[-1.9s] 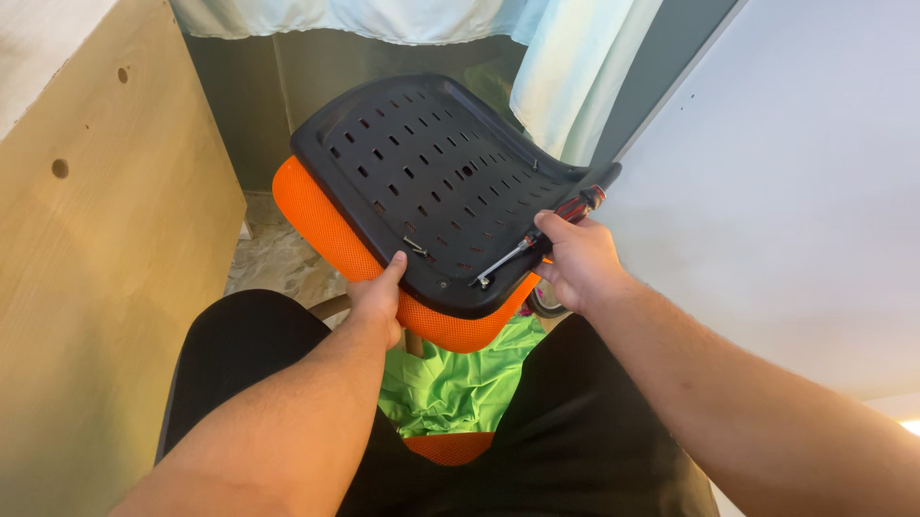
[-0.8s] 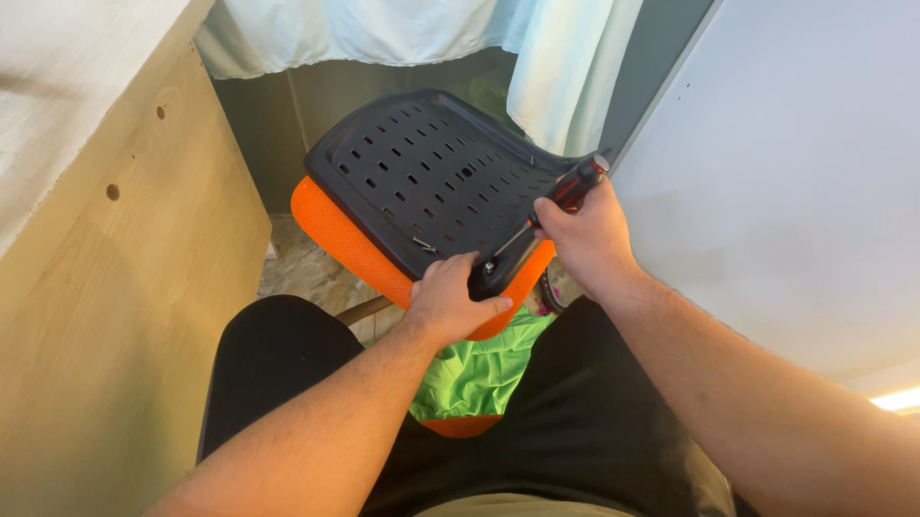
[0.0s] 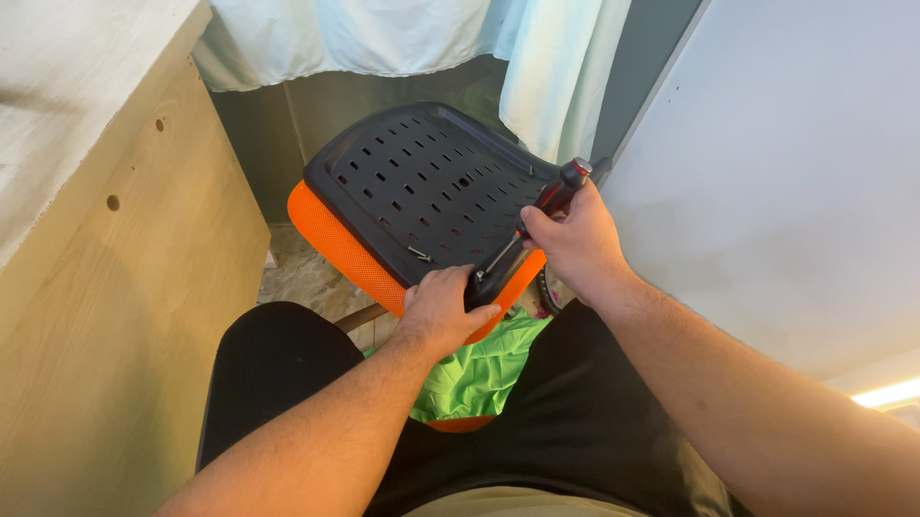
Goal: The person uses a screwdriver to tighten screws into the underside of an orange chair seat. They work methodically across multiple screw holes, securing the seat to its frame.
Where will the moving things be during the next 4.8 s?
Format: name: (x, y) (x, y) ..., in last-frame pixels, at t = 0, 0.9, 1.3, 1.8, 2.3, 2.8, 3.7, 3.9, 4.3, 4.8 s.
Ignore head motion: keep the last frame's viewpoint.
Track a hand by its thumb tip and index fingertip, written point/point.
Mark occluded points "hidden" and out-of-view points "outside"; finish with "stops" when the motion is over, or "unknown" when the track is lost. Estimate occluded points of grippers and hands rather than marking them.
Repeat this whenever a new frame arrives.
red and black screwdriver: (539, 213) (516, 200) (502, 201) (504, 204) (503, 206) (505, 209) (504, 208) (499, 210) (504, 215) (510, 211)
left hand: (499, 309)/(470, 264) (496, 309)/(474, 272) (494, 310)/(476, 270) (495, 308)/(477, 272) (495, 307)/(478, 269) (494, 309)/(477, 270) (495, 311)/(478, 273) (492, 310)/(478, 272) (494, 291)/(476, 256) (523, 226)/(504, 212)
right hand: (527, 208)/(542, 191) (509, 207)/(544, 135) (516, 170)/(516, 128) (522, 142)/(502, 112) (515, 156)/(507, 135) (526, 151)/(513, 126) (525, 159)/(502, 129) (513, 165)/(501, 138) (519, 155)/(494, 140) (520, 160)/(508, 150)

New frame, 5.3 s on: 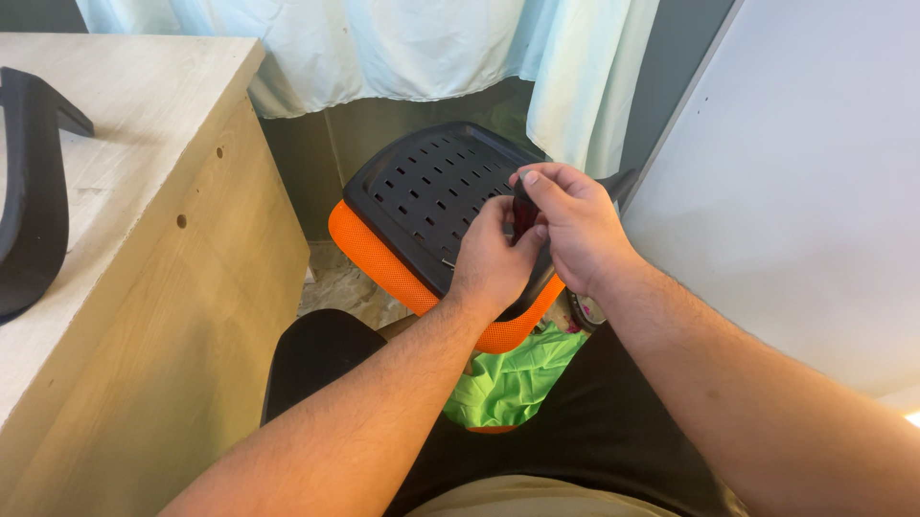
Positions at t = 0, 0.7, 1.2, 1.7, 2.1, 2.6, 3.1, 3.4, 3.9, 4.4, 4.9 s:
red and black screwdriver: (523, 220) (520, 215) (524, 214) (531, 214) (530, 213) (526, 216) (526, 215) (530, 219) (528, 217) (555, 220) (558, 243)
left hand: (540, 229)/(524, 215) (535, 228)/(521, 212) (532, 227)/(522, 210) (536, 223)/(528, 210) (538, 221)/(530, 203) (536, 224)/(530, 210) (536, 226)/(530, 213) (538, 230)/(529, 217) (527, 233)/(524, 223) (469, 298)/(463, 278) (470, 318)/(480, 293)
right hand: (534, 176)/(520, 175) (538, 193)/(516, 173) (531, 185)/(523, 166) (532, 183)/(526, 170) (549, 182)/(528, 177) (545, 192)/(527, 173) (531, 193)/(533, 174) (531, 190)/(533, 174) (537, 195)/(523, 172) (537, 225)/(543, 218) (540, 249)/(541, 235)

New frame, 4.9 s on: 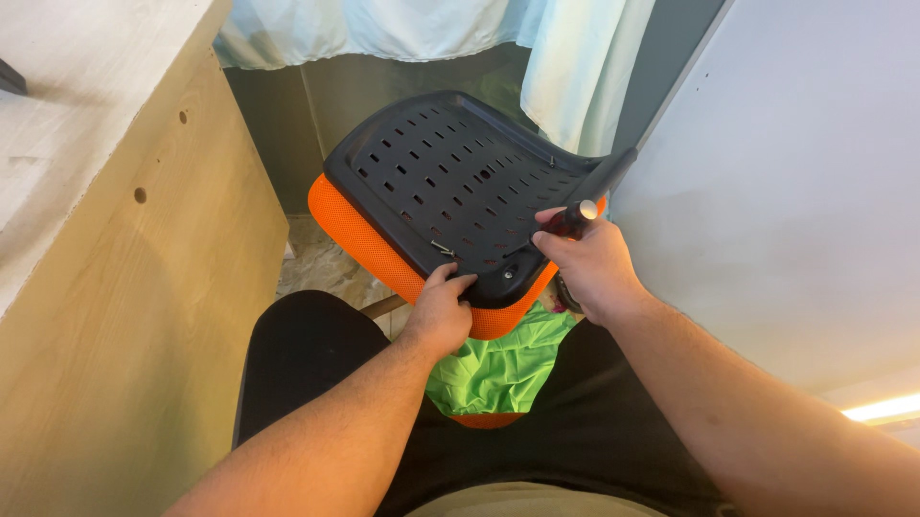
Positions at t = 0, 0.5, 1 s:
red and black screwdriver: (558, 230) (562, 230) (542, 241)
left hand: (462, 305)/(473, 279) (452, 281)/(455, 259) (434, 273)/(448, 260)
right hand: (538, 235)/(540, 221) (546, 236)/(548, 223) (525, 252)/(524, 238)

